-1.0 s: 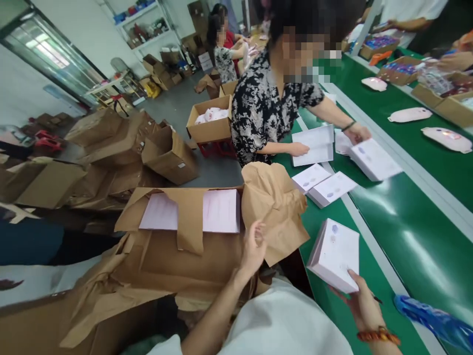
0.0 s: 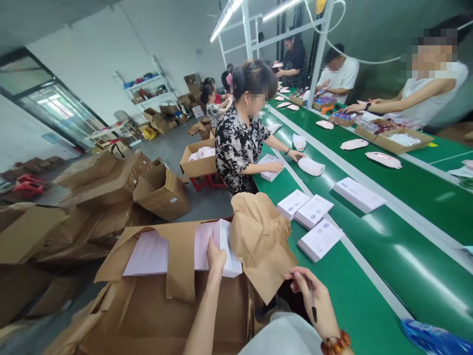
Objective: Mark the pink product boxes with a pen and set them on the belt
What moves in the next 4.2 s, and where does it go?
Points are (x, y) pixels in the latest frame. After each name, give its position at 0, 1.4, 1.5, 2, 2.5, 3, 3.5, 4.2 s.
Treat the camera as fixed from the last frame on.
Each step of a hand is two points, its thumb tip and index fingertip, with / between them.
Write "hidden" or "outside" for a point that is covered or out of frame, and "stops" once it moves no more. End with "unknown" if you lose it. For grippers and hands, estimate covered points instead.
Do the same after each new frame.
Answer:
pink product box: (226, 248) (337, 317) (341, 322) (351, 330) (335, 319) (333, 320) (334, 322) (351, 332)
clear pen with black cap: (313, 302) outside outside outside outside (348, 352) (345, 349) outside
left hand: (221, 255)/(211, 235) (301, 312)/(298, 260) (302, 317)/(299, 258) (311, 321)/(311, 272) (319, 322)/(303, 270) (320, 338)/(309, 276) (324, 344)/(313, 278) (326, 324)/(326, 265)
right hand: (294, 271)/(289, 274) (369, 320)/(342, 293) (372, 327)/(347, 302) (375, 332)/(362, 312) (356, 324)/(346, 308) (323, 317)/(343, 304) (326, 322)/(338, 305) (357, 344)/(356, 303)

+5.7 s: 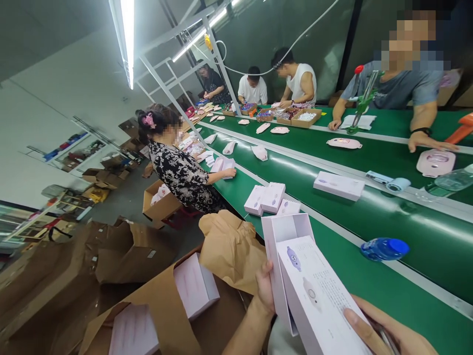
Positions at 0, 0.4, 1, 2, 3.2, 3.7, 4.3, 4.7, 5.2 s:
pink product box: (310, 288) (311, 285) (338, 317) (339, 320) (320, 284) (316, 241) (303, 225) stops
pink product box: (196, 286) (196, 286) (196, 286) (196, 286) (196, 286) (193, 285) (201, 281) (248, 269) (298, 293)
clear pen with black cap: hidden hidden hidden (437, 352) hidden hidden (302, 271) (282, 278) (362, 319)
left hand: (273, 261)/(297, 255) (274, 253)/(303, 250) (306, 326)/(328, 302) (316, 329)/(341, 320) (312, 287)/(303, 257) (210, 281)/(203, 271) (194, 290)/(183, 274) (241, 293)/(221, 253) (275, 323)/(271, 265)

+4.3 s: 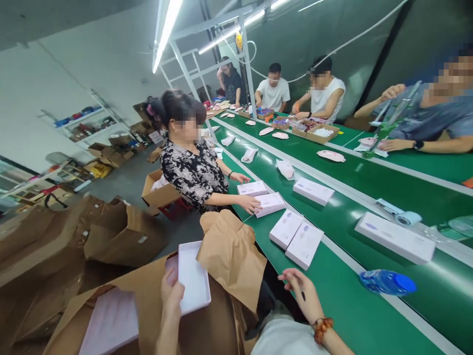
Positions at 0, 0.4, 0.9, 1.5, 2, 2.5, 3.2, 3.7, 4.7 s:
pink product box: (193, 277) (250, 276) (302, 312) (313, 325) (313, 311) (315, 311) (323, 304) (314, 297) (315, 315)
clear pen with black cap: (299, 287) (282, 292) (365, 353) (362, 345) (344, 332) (343, 334) (350, 337) (354, 337) outside
left hand: (184, 285)/(175, 266) (236, 299)/(221, 253) (271, 339)/(270, 275) (284, 342)/(279, 280) (306, 339)/(279, 277) (310, 342)/(285, 278) (317, 330)/(311, 273) (304, 309)/(303, 276) (269, 271)/(284, 266)
right hand: (286, 267)/(282, 276) (263, 268)/(256, 250) (324, 300)/(303, 281) (328, 309)/(321, 296) (321, 302)/(323, 286) (311, 313)/(330, 292) (324, 328)/(327, 292) (327, 326)/(331, 284) (347, 340)/(332, 308)

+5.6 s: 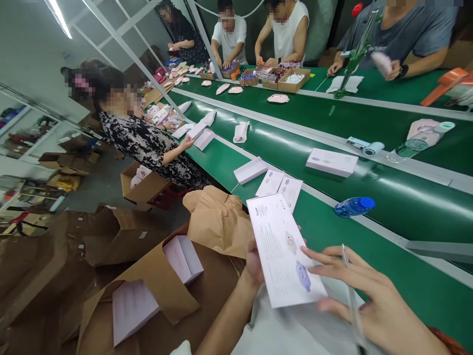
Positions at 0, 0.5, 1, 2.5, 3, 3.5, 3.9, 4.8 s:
pink product box: (285, 250) (296, 280) (296, 280) (295, 254) (327, 219) (309, 207) stops
pink product box: (183, 259) (183, 259) (183, 259) (183, 259) (183, 259) (180, 260) (188, 265) (268, 256)
clear pen with black cap: (352, 301) (409, 339) (418, 342) (358, 291) (347, 236) (314, 248) (282, 259) (314, 255)
left hand: (259, 237)/(294, 230) (260, 267)/(289, 262) (262, 266)/(288, 264) unknown
right hand: (322, 287)/(308, 270) (336, 285)/(353, 306) (335, 279)/(371, 321) (326, 273)/(314, 249) (323, 231)/(333, 229) (307, 225)/(315, 229) (261, 251)/(264, 251) (283, 240)/(281, 236)

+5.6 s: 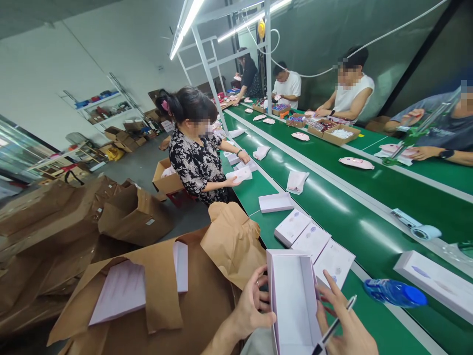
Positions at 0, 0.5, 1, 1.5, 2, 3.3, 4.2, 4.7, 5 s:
pink product box: (294, 301) (299, 301) (301, 301) (298, 305) (301, 307) (305, 312) (299, 307) (312, 316) (316, 315)
clear pen with black cap: (334, 326) (326, 331) (318, 326) (323, 321) (331, 342) (351, 350) (343, 337) outside outside
left hand: (277, 320)/(269, 265) (295, 328)/(273, 267) (300, 329)/(279, 271) (305, 322)/(304, 275) (305, 337)/(301, 276) (308, 332)/(307, 290) (294, 314)/(295, 280) (265, 271)/(278, 267) (281, 279)/(295, 274)
right hand: (317, 304)/(312, 288) (298, 310)/(316, 297) (296, 318)/(316, 292) (302, 323)/(308, 290) (311, 339)/(316, 297) (315, 327)/(320, 317) (311, 317)/(326, 314) (359, 324)/(342, 310) outside/(350, 326)

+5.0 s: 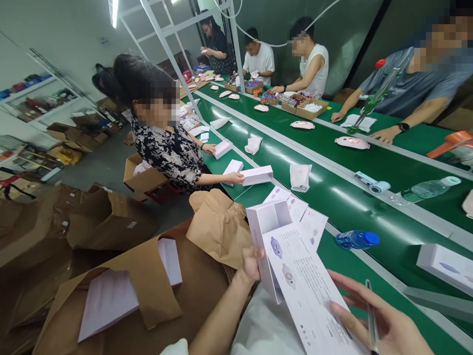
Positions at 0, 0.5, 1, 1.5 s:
pink product box: (296, 276) (303, 285) (306, 294) (313, 304)
clear pen with black cap: (372, 318) (384, 322) (393, 327) (404, 334)
left hand: (264, 253)/(277, 245) (263, 246)/(285, 241) (276, 273)/(299, 266) (294, 307)/(308, 287)
right hand: (330, 304)/(324, 276) (332, 330)/(326, 283) unknown

